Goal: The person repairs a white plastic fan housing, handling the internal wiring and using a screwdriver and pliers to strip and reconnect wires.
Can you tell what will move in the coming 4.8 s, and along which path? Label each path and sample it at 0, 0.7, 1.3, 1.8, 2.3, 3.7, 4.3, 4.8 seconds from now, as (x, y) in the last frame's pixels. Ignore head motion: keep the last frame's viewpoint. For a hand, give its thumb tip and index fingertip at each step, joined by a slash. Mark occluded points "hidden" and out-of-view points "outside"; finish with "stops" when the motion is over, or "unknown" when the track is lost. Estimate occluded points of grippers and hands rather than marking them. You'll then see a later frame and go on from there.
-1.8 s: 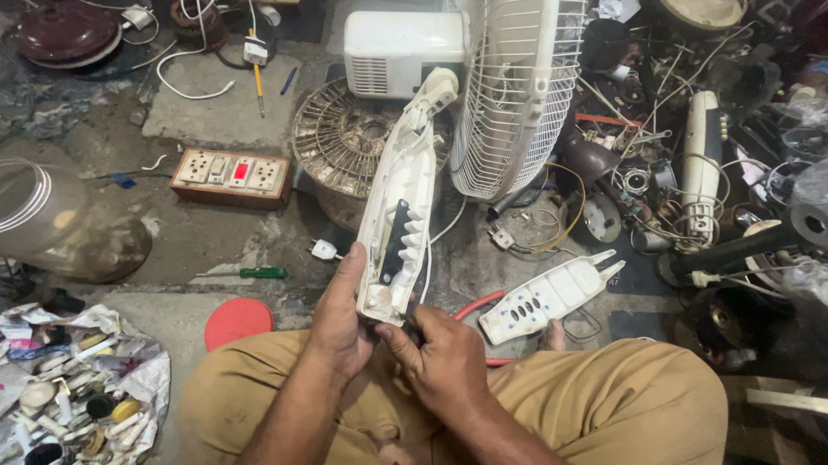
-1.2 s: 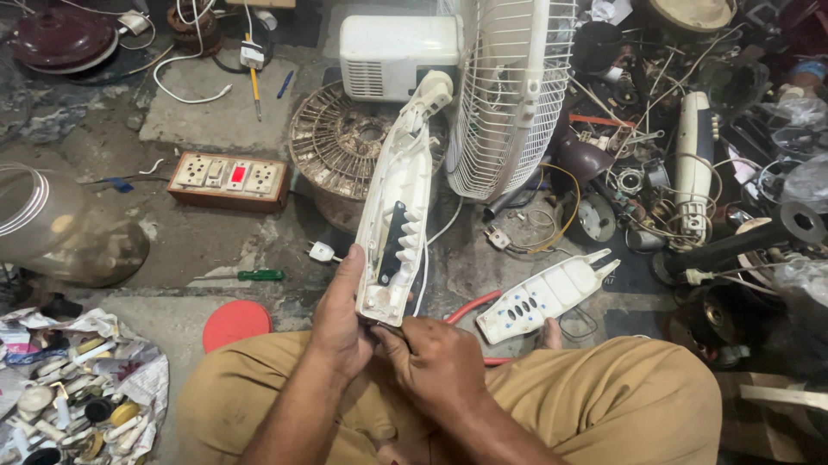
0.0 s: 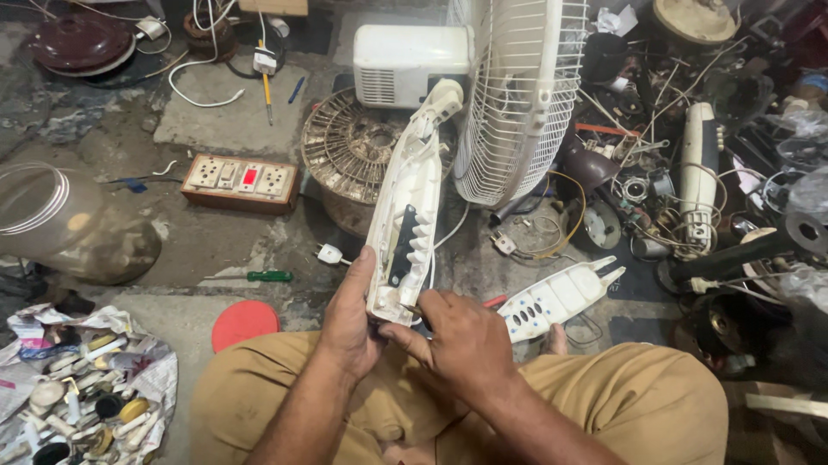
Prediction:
left hand: (364, 251)/(400, 242) (362, 254)/(399, 244) (363, 251)/(401, 246) (361, 254)/(399, 248) (383, 251)/(406, 246) stops
right hand: (386, 333)/(431, 319) (387, 335)/(427, 320) (387, 337)/(429, 317) (385, 331)/(422, 320) (437, 304)/(433, 297) (397, 331)/(422, 326) (393, 331)/(429, 325) (395, 331)/(435, 316)

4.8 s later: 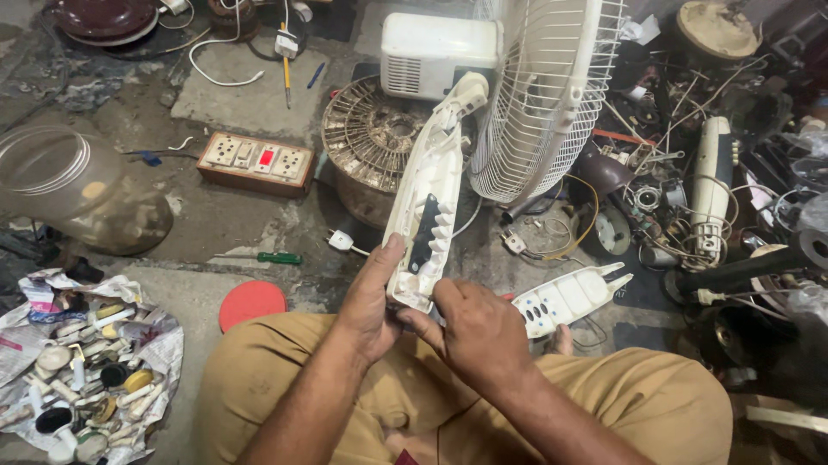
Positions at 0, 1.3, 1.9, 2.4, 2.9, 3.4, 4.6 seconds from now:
right hand: (406, 317)/(446, 305) (405, 320)/(445, 297) (403, 323)/(441, 302) (402, 322)/(441, 303) (404, 320)/(442, 303) (402, 321)/(444, 300) (447, 310)/(445, 315)

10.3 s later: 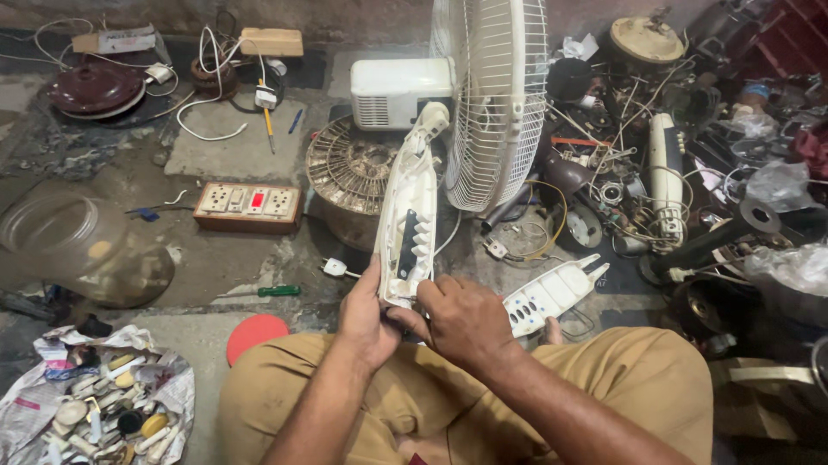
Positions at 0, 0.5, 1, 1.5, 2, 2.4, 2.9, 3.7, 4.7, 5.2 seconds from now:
red-handled pliers: hidden hidden hidden hidden (471, 346) (471, 346) (471, 346) (450, 310) (477, 345) (429, 326)
white fan control panel cover: (549, 296) (549, 296) (549, 296) (549, 296) (549, 296) (549, 296) (549, 296) (554, 283) (515, 274) (515, 274)
right hand: (396, 314)/(432, 303) (395, 313)/(429, 300) (396, 315)/(433, 303) (402, 318)/(438, 303) (409, 329)/(430, 289) (413, 319)/(443, 299) (459, 338)/(449, 306) (462, 336)/(452, 325) (552, 363)/(517, 350) (589, 345)/(511, 290)

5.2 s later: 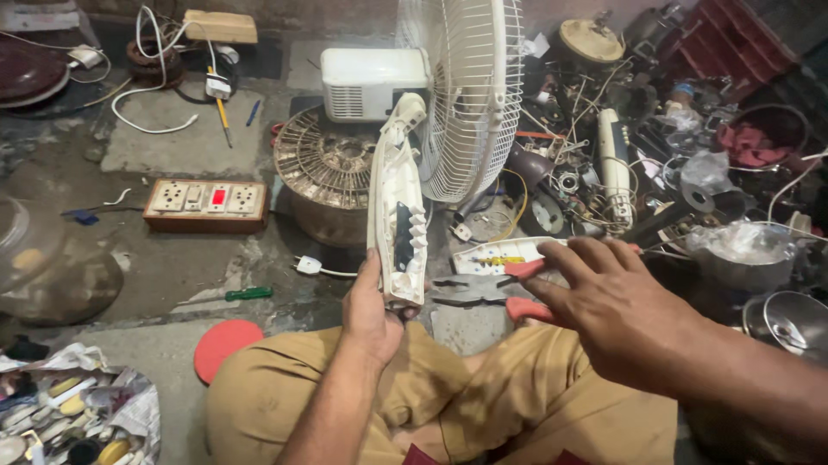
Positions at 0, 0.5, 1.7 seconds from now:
red-handled pliers: (511, 289) (477, 293) (463, 353)
right hand: (591, 312)/(514, 269) (567, 327)/(515, 279) (467, 351)/(542, 335)

